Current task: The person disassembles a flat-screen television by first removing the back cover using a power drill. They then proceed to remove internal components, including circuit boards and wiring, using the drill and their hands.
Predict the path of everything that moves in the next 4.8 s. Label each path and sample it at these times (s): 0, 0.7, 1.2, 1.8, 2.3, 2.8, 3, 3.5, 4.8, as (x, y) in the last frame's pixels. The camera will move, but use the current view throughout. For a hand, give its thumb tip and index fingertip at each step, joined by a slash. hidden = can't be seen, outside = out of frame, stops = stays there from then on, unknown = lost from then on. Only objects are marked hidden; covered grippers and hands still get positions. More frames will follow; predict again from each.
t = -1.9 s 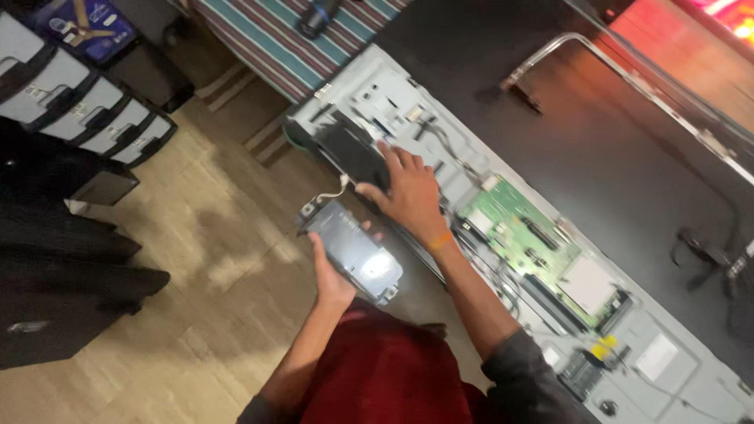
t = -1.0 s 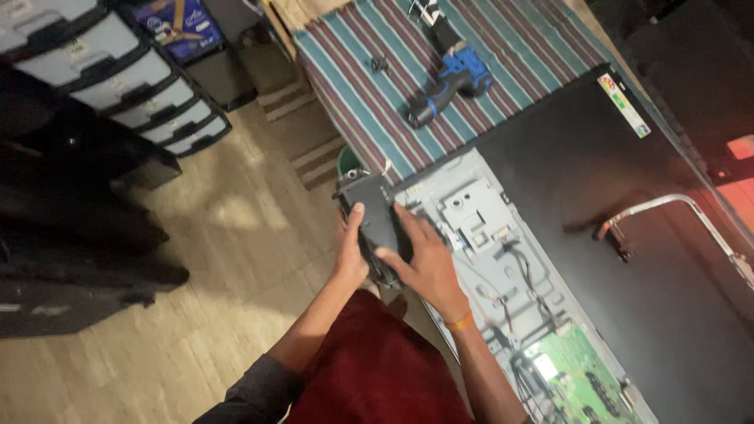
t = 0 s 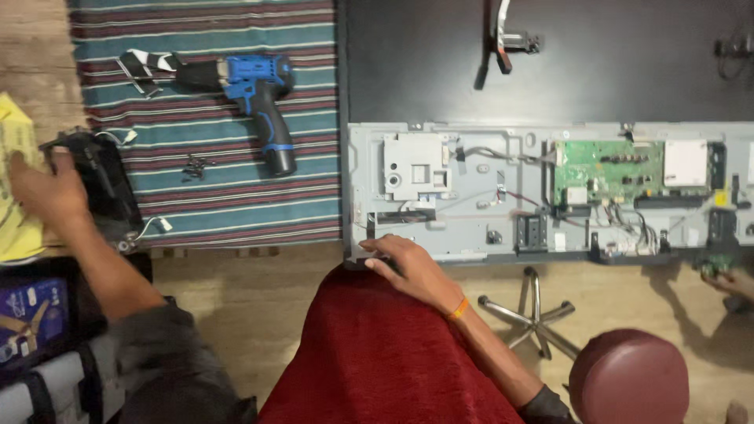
black speaker module with white wire: (99, 184) (204, 234) (204, 234) (204, 234) hidden hidden hidden hidden hidden
blue and black cordless drill: (252, 90) (252, 90) (246, 93) (351, 127) (660, 259) (612, 274) (611, 270) (615, 265) (607, 191)
left hand: (59, 155)/(26, 148) (389, 170)/(386, 159) (284, 150)/(252, 135) (383, 186)/(332, 172) (549, 269)/(540, 253) (509, 224)/(515, 225) (510, 222)/(515, 223) (515, 220)/(520, 220) (505, 220)/(511, 221)
right hand: (371, 262)/(367, 243) (448, 259)/(446, 243) (502, 280)/(497, 264) (529, 273)/(526, 236) (625, 275)/(618, 251) (592, 291)/(599, 260) (592, 288)/(600, 257) (596, 287)/(605, 254) (608, 227)/(607, 197)

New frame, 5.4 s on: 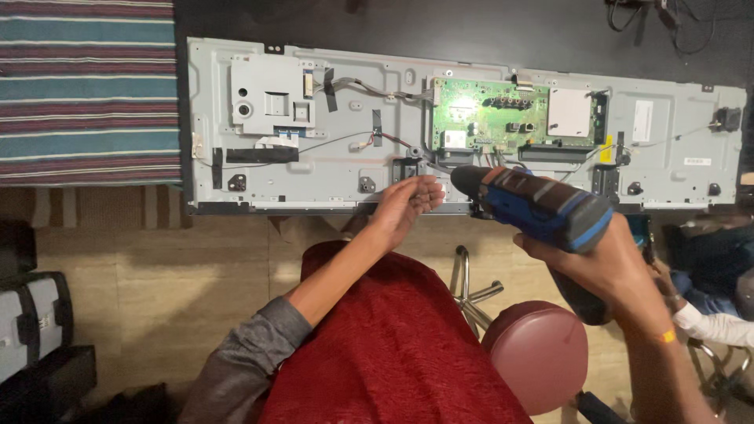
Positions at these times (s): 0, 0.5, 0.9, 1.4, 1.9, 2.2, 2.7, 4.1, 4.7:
blue and black cordless drill: (542, 210) (534, 212) (533, 211) (541, 216) (532, 188) (526, 150) (562, 240) (520, 243) (524, 188)
left hand: (416, 182)/(431, 181) (426, 177)/(437, 173) (430, 178)/(442, 174) (429, 178)/(440, 169) (432, 181)/(444, 176) (427, 192)/(438, 192) (417, 179)/(430, 184) (424, 198)/(437, 200) (419, 200)/(430, 200)
right hand: (519, 246)/(534, 211) (515, 246)/(530, 217) (516, 247)/(528, 218) (519, 250)/(532, 212) (521, 225)/(520, 176) (523, 196)/(526, 156) (540, 275)/(551, 222) (508, 273)/(516, 215) (516, 229)/(514, 172)

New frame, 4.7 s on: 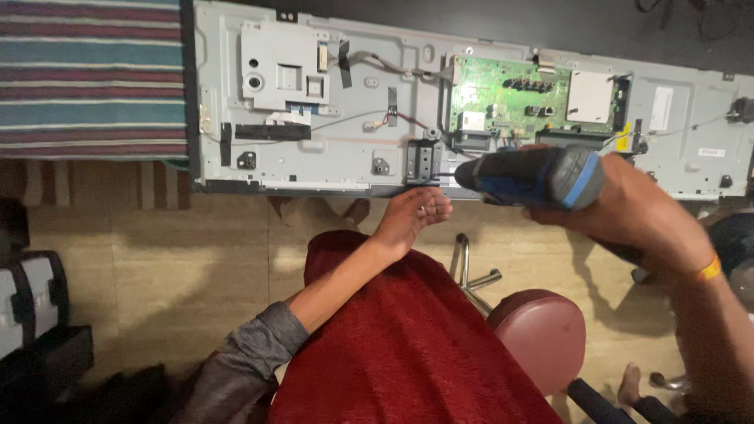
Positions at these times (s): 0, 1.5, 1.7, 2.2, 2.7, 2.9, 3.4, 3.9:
blue and black cordless drill: (537, 179) (507, 221) (504, 216) (487, 179) (507, 186) (521, 194) (540, 205) (553, 211)
black stand mounting bracket: (423, 161) (423, 161) (423, 161) (423, 161) (423, 161) (423, 161) (441, 136) outside
left hand: (427, 194)/(438, 194) (403, 189)/(416, 184) (404, 186)/(417, 184) (400, 185)/(410, 182) (384, 160)/(401, 168) (386, 147)/(394, 148) (395, 123)/(392, 111) outside/(72, 5)
right hand: (529, 220)/(526, 163) (494, 254)/(508, 199) (488, 251)/(504, 196) (484, 212)/(482, 149) (497, 227)/(506, 164) (505, 230)/(523, 180) (517, 235)/(528, 218) (508, 232)/(522, 192)

